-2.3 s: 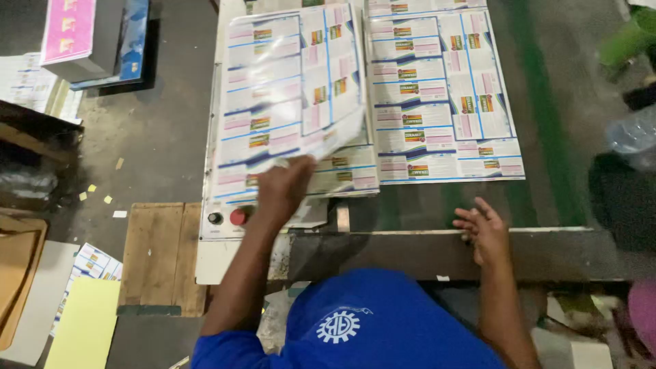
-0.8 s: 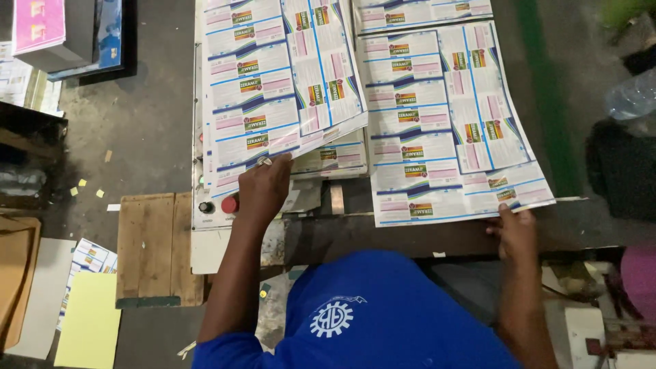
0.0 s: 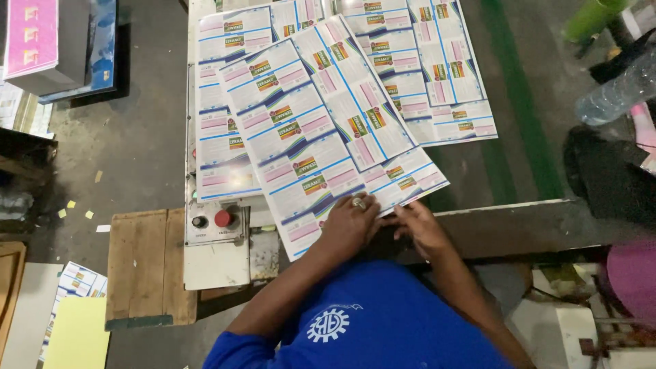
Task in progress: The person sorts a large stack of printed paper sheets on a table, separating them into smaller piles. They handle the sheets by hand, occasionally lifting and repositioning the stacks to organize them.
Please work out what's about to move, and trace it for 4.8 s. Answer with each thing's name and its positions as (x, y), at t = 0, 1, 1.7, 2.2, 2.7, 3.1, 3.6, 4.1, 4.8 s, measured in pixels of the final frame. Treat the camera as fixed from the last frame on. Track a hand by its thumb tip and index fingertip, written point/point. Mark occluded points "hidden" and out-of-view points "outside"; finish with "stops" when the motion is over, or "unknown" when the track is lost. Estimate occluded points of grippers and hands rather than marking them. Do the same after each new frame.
printed label sheet: (326, 131) (444, 143) (398, 44) (398, 44) (398, 44) (398, 44) (398, 44) hidden hidden
printed label sheet: (231, 92) (273, 99) (290, 120) (335, 128) (424, 141) (444, 147) (428, 111) (388, 29) (388, 29)
printed label sheet: hidden hidden (213, 112) (213, 112) (213, 112) (270, 97) (279, 116) (302, 136) (421, 136)
left hand: (381, 221)/(377, 207) (292, 181)/(290, 171) (319, 197)/(317, 196) (370, 217)/(368, 205) (299, 190)/(295, 168) (282, 173)/(280, 174) (310, 190)/(303, 193) (369, 219)/(365, 214) (310, 197)/(296, 169)
right hand: (398, 209)/(392, 200) (504, 234)/(502, 226) (465, 203)/(467, 192) (415, 211)/(408, 207) (493, 222)/(492, 215) (504, 234)/(502, 227) (480, 185)/(478, 180) (402, 222)/(394, 204) (491, 223)/(488, 216)

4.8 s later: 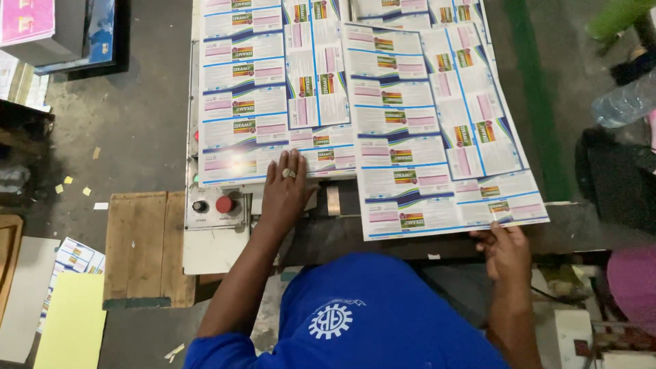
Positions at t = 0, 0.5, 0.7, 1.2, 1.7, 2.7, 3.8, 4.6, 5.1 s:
printed label sheet: (439, 131) (451, 140) (451, 131) (436, 27) (436, 27) (436, 27) hidden hidden hidden
printed label sheet: (275, 84) (280, 92) (280, 84) (273, 80) (335, 120) (451, 140) (425, 19) stops
printed label sheet: hidden hidden hidden hidden (225, 84) (280, 83) (332, 121) (454, 143) (442, 102)
printed label sheet: hidden hidden hidden hidden hidden hidden (225, 92) (225, 92) (280, 89)
left hand: (313, 186)/(300, 157) (293, 177)/(298, 163) (291, 163)/(295, 157) (284, 162)/(283, 155) (384, 221)/(382, 203) (285, 164)/(288, 161) (386, 219)/(381, 203) (289, 179)/(295, 163) (289, 183)/(293, 178)
right hand: (494, 223)/(491, 216) (502, 236)/(500, 230) (498, 217)/(497, 210) (473, 199)/(475, 188) (400, 201)/(393, 197) (501, 229)/(499, 222) (412, 203)/(405, 198) (515, 238)/(512, 228) (488, 185)/(485, 182)

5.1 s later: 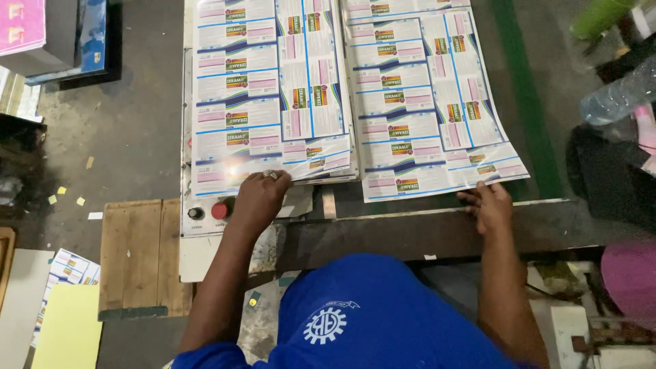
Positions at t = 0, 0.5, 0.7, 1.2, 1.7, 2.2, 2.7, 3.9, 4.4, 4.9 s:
printed label sheet: (430, 103) (406, 13) (406, 13) (406, 13) (406, 13) (406, 13) hidden hidden hidden hidden
printed label sheet: (270, 94) (303, 107) (320, 129) (420, 136) (440, 142) (419, 76) (419, 76) (419, 76) (419, 76) hidden
printed label sheet: hidden (210, 103) (210, 103) (210, 103) (269, 93) (264, 85) (321, 126) (437, 124) (424, 98) (385, 19)
printed label sheet: hidden hidden hidden hidden hidden hidden (211, 104) (276, 97) (271, 98) (265, 106)
left hand: (282, 187)/(286, 182) (344, 210)/(346, 197) (374, 225)/(370, 214) (300, 188)/(291, 165) (284, 175)/(278, 179) (269, 167)/(270, 159) (378, 225)/(377, 207) (288, 180)/(289, 179) (291, 185)/(292, 178) (308, 194)/(309, 182)
right hand: (480, 183)/(476, 180) (407, 204)/(402, 191) (395, 201)/(390, 197) (484, 215)/(484, 208) (494, 225)/(492, 219) (478, 189)/(484, 180) (395, 207)/(390, 200) (486, 205)/(484, 200) (478, 168)/(475, 165) (438, 158)/(438, 150)

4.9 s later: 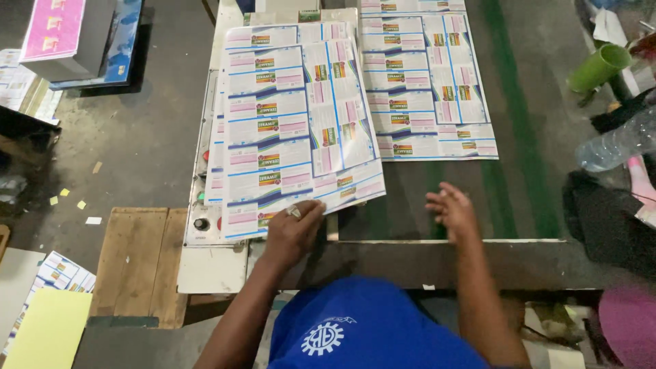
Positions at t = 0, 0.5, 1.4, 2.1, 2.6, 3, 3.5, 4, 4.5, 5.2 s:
printed label sheet: (299, 131) (352, 155) (440, 145) (435, 69) (435, 69) (435, 69) (435, 69) hidden hidden hidden
printed label sheet: (215, 118) (215, 118) (296, 117) (331, 133) (404, 149) (451, 168) (440, 139) (416, 85) stops
printed label sheet: hidden hidden hidden (231, 120) (231, 120) (287, 117) (292, 121) (282, 110) (323, 137) (422, 152)
left hand: (319, 216)/(322, 204) (341, 218)/(340, 201) (305, 207)/(298, 205) (357, 238)/(364, 221) (325, 216)/(316, 190) (295, 202)/(299, 192) (299, 206)/(300, 202) (265, 179)/(265, 178) (370, 234)/(375, 220) (320, 221)/(314, 193)
right hand: (443, 193)/(442, 184) (432, 225)/(425, 220) (482, 226)/(482, 219) (396, 242)/(389, 229) (467, 236)/(466, 229) (503, 262)/(501, 256) (490, 209)/(490, 204) (470, 219)/(475, 209) (391, 226)/(382, 217) (491, 244)/(490, 239)

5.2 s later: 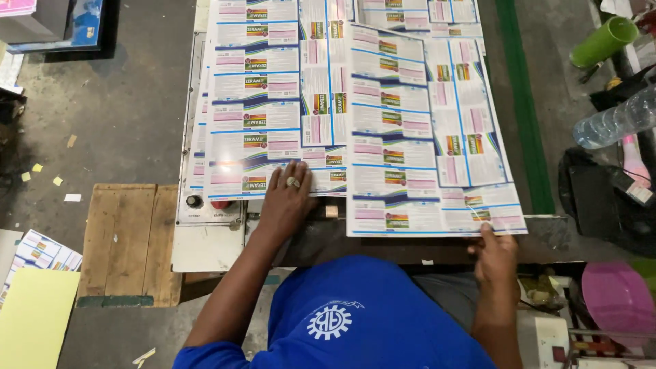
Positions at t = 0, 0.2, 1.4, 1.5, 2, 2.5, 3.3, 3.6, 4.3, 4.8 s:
printed label sheet: (428, 131) (451, 150) (465, 19) (465, 19) (465, 19) (465, 19) hidden hidden hidden hidden
printed label sheet: (282, 97) (287, 99) (328, 118) (346, 129) (448, 130) (450, 121) (450, 24) stops
printed label sheet: hidden hidden (224, 101) (224, 101) (224, 101) (283, 100) (322, 125) (351, 121) (448, 148) (449, 129)
printed label sheet: hidden hidden hidden hidden hidden hidden (224, 98) (224, 98) (224, 98) (286, 88)
left hand: (315, 202)/(309, 172) (298, 186)/(300, 175) (353, 206)/(360, 191) (378, 217)/(382, 198) (323, 209)/(310, 171) (308, 191)/(307, 187) (377, 215)/(379, 200) (372, 224)/(371, 202) (319, 190)/(319, 177) (317, 195)/(313, 191)
right hand: (485, 225)/(484, 219) (506, 239)/(507, 232) (395, 205)/(391, 195) (392, 218)/(384, 203) (483, 219)/(482, 211) (480, 193)/(478, 187) (396, 219)/(388, 206) (431, 205)/(427, 203) (514, 226)/(512, 221) (501, 211)/(500, 207)

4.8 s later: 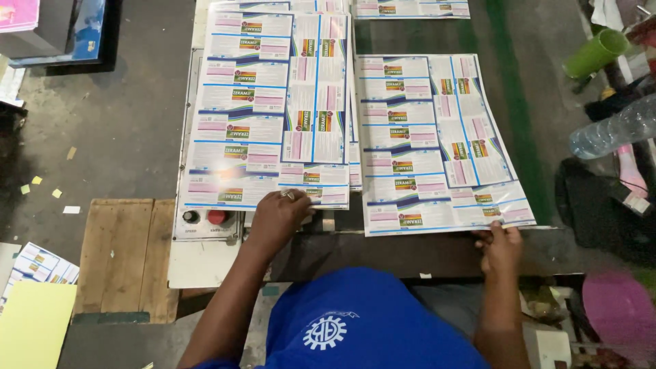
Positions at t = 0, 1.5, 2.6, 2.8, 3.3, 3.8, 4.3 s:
printed label sheet: (439, 141) outside outside hidden hidden hidden hidden
printed label sheet: (272, 108) (386, 112) outside stops
printed label sheet: hidden (255, 109) (269, 88) (277, 92) (335, 81) (353, 86) (438, 99)
printed label sheet: hidden hidden hidden hidden (240, 107) (240, 107) (276, 106)
left hand: (308, 208)/(305, 204) (344, 212)/(343, 196) (280, 180)/(280, 173) (300, 178)/(304, 165) (351, 208)/(344, 184) (331, 210)/(328, 188) (308, 197)/(307, 196)
right hand: (494, 221)/(493, 217) (442, 197)/(442, 196) (465, 139)/(471, 135) (423, 181)/(417, 173) (429, 191)/(423, 179) (403, 164)/(400, 164) (482, 176)/(479, 174)

